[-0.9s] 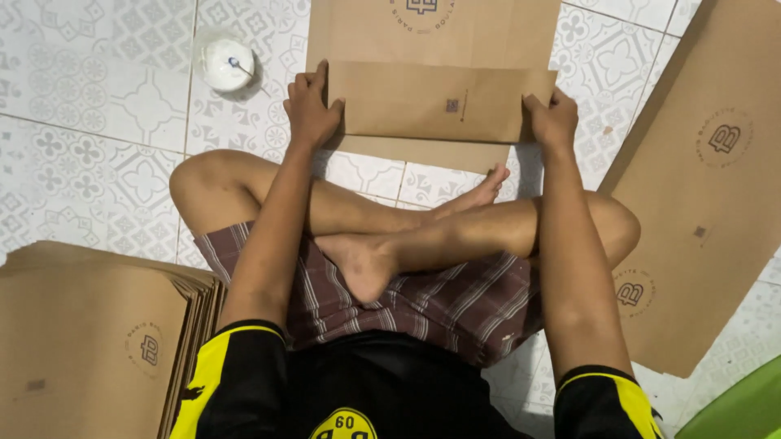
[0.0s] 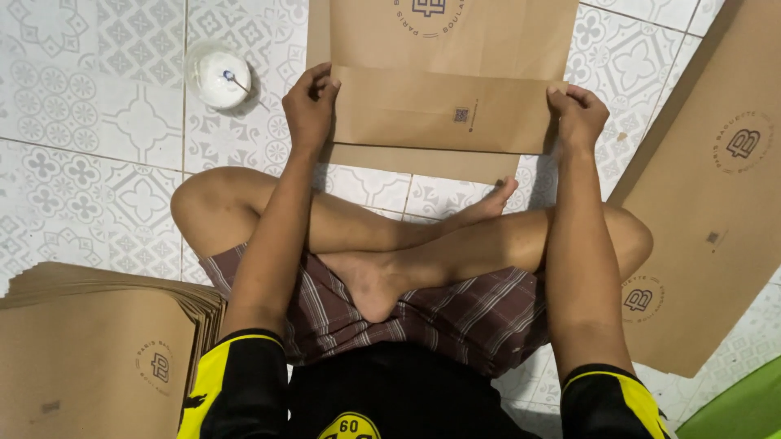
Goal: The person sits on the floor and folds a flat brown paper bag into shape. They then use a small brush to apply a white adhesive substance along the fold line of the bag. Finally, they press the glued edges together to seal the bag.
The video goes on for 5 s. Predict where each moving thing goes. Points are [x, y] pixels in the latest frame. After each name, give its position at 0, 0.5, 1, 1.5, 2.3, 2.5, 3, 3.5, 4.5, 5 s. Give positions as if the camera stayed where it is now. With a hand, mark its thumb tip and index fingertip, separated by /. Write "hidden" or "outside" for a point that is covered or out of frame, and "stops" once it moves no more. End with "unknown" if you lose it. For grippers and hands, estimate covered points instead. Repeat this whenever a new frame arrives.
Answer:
flat brown paper bag with logo: [448, 68] [444, 69] [438, 73] stops
left hand: [335, 83]/[331, 67] [327, 77]/[322, 67] [319, 77]/[316, 66] [317, 74]/[314, 64] [316, 82]/[326, 70] [319, 86]/[329, 71] [343, 94]/[334, 73] [347, 96]/[344, 72] [339, 97]/[333, 70] [362, 109]/[377, 72]
right hand: [551, 88]/[561, 89] [550, 84]/[561, 84] [541, 86]/[556, 83] [544, 83]/[549, 82] [540, 86]/[546, 86] [540, 87]/[547, 86] [538, 89]/[546, 78] [338, 95]/[340, 72] [523, 98]/[530, 73] [466, 112]/[480, 78]

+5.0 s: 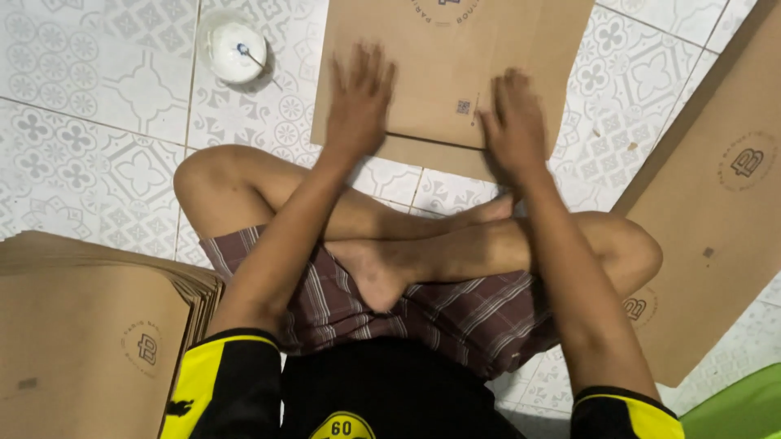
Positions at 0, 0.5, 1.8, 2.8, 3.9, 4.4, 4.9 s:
flat brown paper bag with logo: [454, 67] [453, 26] [443, 34] [450, 44] [475, 27] [462, 35] [474, 37]
left hand: [377, 99]/[396, 62] [421, 64]/[425, 30] [405, 128]/[406, 128] [389, 114]/[378, 102] [424, 187]/[414, 138] [426, 181]/[415, 139] [426, 179]/[420, 145]
right hand: [482, 111]/[499, 77] [425, 60]/[428, 28] [534, 106]/[549, 104] [396, 173]/[395, 166] outside unknown

